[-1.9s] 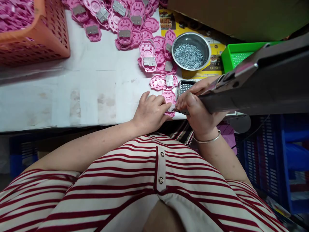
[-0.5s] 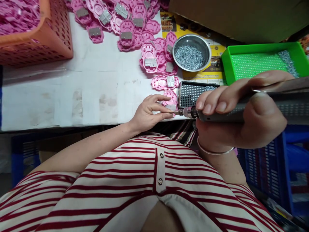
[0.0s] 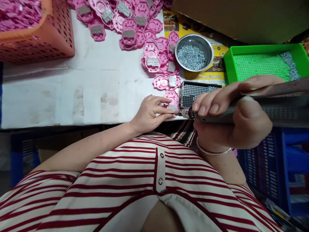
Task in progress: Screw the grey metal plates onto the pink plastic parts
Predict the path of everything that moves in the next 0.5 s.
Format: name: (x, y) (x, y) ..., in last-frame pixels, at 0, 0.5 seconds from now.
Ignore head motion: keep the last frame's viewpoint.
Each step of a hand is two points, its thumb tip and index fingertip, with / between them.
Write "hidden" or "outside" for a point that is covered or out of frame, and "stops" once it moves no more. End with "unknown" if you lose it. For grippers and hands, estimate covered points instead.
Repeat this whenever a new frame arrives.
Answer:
right hand: (238, 98)/(235, 111) (248, 99)/(240, 107)

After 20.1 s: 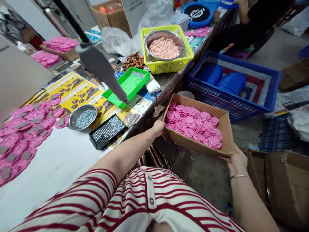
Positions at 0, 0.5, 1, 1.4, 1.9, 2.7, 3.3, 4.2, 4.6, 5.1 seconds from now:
cardboard box of pink parts: (197, 126) (191, 126) (190, 127) (183, 119) stops
stack of pink plastic parts: hidden hidden hidden hidden hidden hidden hidden (178, 106) (141, 145) (48, 167)
right hand: (233, 143)/(231, 144) (214, 149)/(214, 149) (210, 138)/(222, 134) (179, 116)/(183, 108) (171, 111)/(172, 104) (169, 110)/(169, 106) (170, 110)/(169, 105) (176, 112)/(178, 104) (151, 148)/(142, 147) (58, 167)/(47, 169)

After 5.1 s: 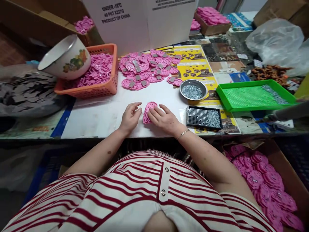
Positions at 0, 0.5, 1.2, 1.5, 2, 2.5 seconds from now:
stack of pink plastic parts: (150, 113) (156, 113) (167, 113) (164, 112) (164, 110) (144, 109)
pink plastic part: hidden hidden (149, 114) (139, 114) (114, 113) (113, 112)
left hand: (141, 109)/(142, 103) (154, 113)/(156, 105) (156, 123)/(153, 101) (147, 124)/(143, 102) (125, 121)/(116, 100) (140, 124)/(139, 114)
right hand: (153, 118)/(148, 113) (162, 121)/(156, 112) (163, 124)/(169, 110) (160, 125)/(163, 109) (159, 119)/(163, 108) (140, 120)/(144, 107)

